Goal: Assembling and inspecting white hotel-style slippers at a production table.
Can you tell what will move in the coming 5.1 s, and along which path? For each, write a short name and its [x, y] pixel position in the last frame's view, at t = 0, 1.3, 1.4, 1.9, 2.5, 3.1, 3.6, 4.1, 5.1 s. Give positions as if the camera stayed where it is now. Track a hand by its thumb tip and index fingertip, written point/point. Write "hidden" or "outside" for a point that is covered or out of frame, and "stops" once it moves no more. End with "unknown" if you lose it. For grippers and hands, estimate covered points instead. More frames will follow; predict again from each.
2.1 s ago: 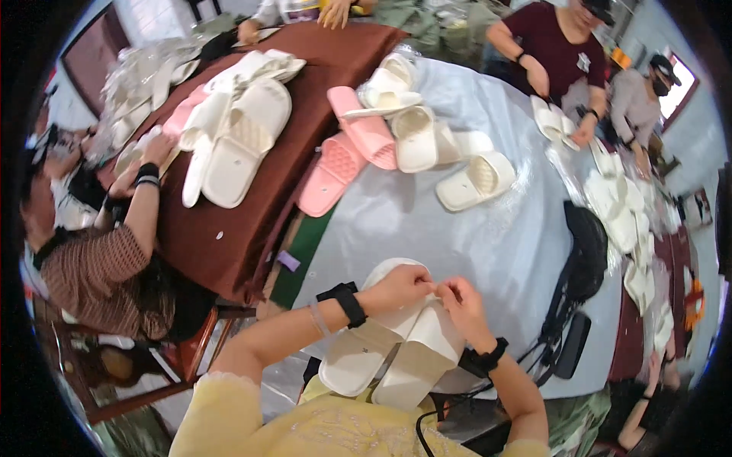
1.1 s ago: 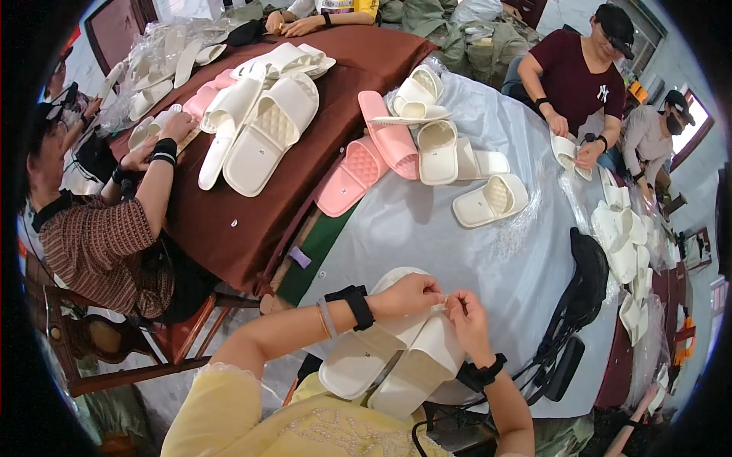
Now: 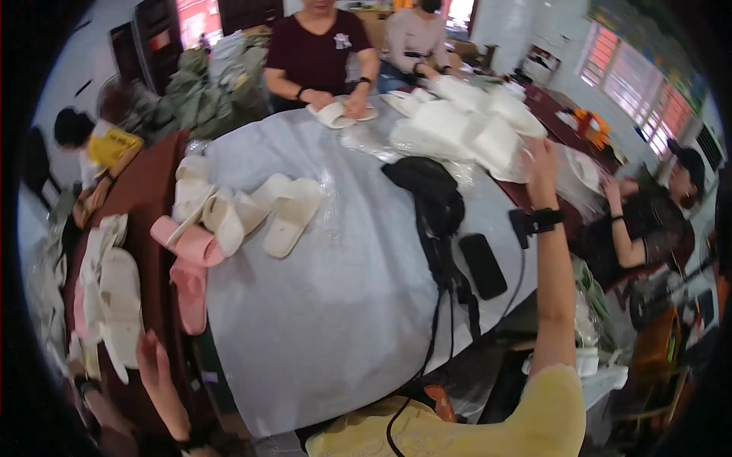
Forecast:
tied pair of white slippers: [469, 133] [431, 139] stops
larger white slipper, size 45: [120, 306] [123, 309] [138, 294] [291, 339] [299, 338] [305, 351] [292, 357] [298, 354] [286, 355]
smaller white slipper, size 40: hidden [88, 302] [101, 297] [367, 307] [367, 313] [350, 335] [350, 335] [362, 334] [354, 339]
left hand: [158, 350]/[145, 331] [91, 311]/[95, 305] [99, 319]/[109, 310] [288, 385]/[299, 374] [338, 404]/[306, 372] [309, 409]/[289, 387] [280, 310]/[279, 294] [323, 347]/[306, 292] [299, 291]/[302, 293]
right hand: [533, 144]/[531, 141] [394, 292]/[383, 287] [373, 312]/[358, 291] [397, 322]/[397, 292] [391, 301]/[385, 284] [398, 329]/[397, 325] [323, 284]/[319, 280] [322, 302]/[319, 296] [319, 291]/[318, 288]

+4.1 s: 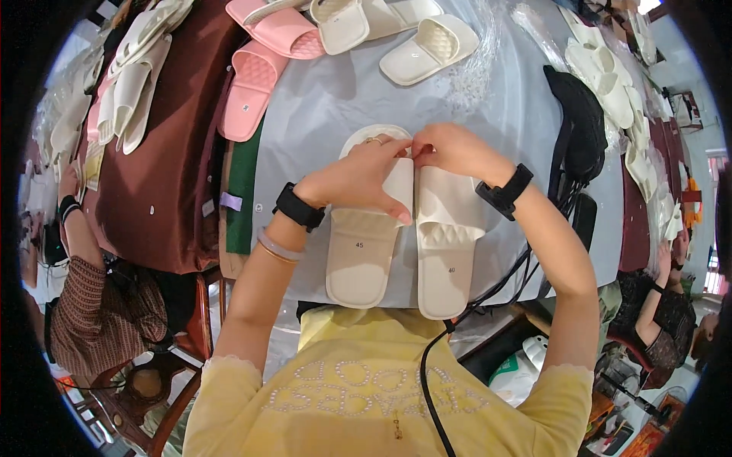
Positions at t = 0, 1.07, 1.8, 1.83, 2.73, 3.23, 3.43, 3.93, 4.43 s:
bundle of clear plastic ties: [477, 66] [477, 66] [477, 66] [477, 66] [482, 58] [463, 84] [481, 102] [493, 122] [495, 89]
left hand: [404, 222]/[415, 142] [410, 138]/[408, 141] [415, 146]/[411, 143] [415, 148]/[411, 145] [396, 146]/[396, 133] [431, 182]/[431, 159] [430, 190]/[431, 159] [443, 164]/[443, 138] [481, 117]/[475, 115]
right hand: [422, 162]/[421, 154] [432, 151]/[429, 145] [430, 151]/[429, 151] [429, 153]/[428, 153] [462, 106]/[451, 99] [460, 135]/[457, 130] [435, 167]/[429, 159] [463, 169]/[463, 161] [472, 229]/[473, 220]

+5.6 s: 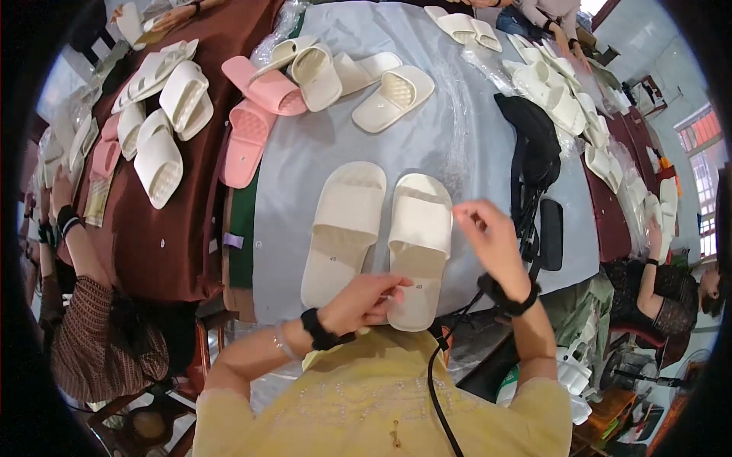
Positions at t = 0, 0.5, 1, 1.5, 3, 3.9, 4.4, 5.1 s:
larger white slipper, size 45: [344, 236] [344, 236] [344, 236] [344, 236] [335, 238] [333, 237] [333, 238] [340, 277]
smaller white slipper, size 40: [419, 249] [417, 255] [418, 253] [416, 254] [403, 282] stops
thin clear plastic tie: [429, 246] [417, 206] [415, 205] [411, 205] [368, 198] [363, 204] [363, 203] [379, 189]
left hand: [397, 278]/[407, 287] [416, 241]/[418, 247] [418, 242]/[418, 246] [420, 249]/[421, 257] [353, 248]/[359, 248] [349, 228]/[351, 223] [350, 227]/[354, 223] [378, 196]/[378, 191]
right hand: [458, 219]/[455, 213] [421, 207]/[412, 203] [418, 213]/[408, 214] [406, 197]/[405, 201] [373, 191]/[372, 193] [367, 209]/[361, 213] [368, 208]/[364, 213] [388, 186]/[382, 184]

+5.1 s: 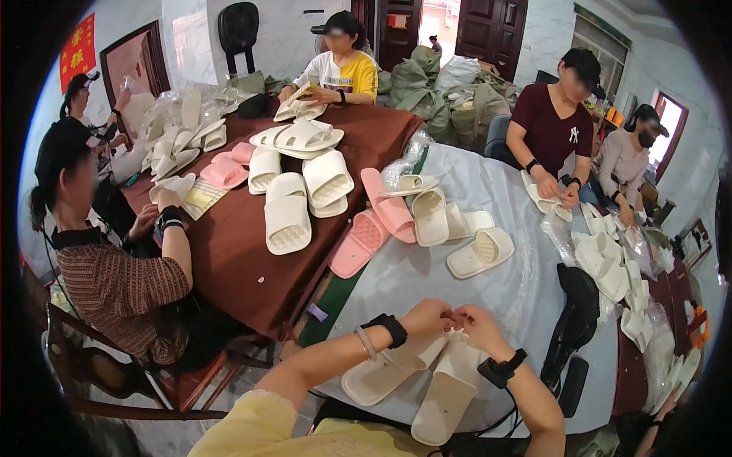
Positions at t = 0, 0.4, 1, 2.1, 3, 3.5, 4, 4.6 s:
thin clear plastic tie: [451, 319] [462, 329] [462, 341] [456, 347] [457, 347] [468, 342] stops
left hand: [448, 324]/[449, 320] [456, 331]/[457, 330] [456, 343]/[457, 338] [450, 350]/[451, 347] [450, 350]/[450, 346] [461, 348]/[459, 345] stops
right hand: [458, 319]/[454, 316] [469, 326]/[466, 322] [470, 350]/[470, 345] [464, 351]/[463, 344] [465, 352]/[464, 347] [476, 348]/[473, 344] stops

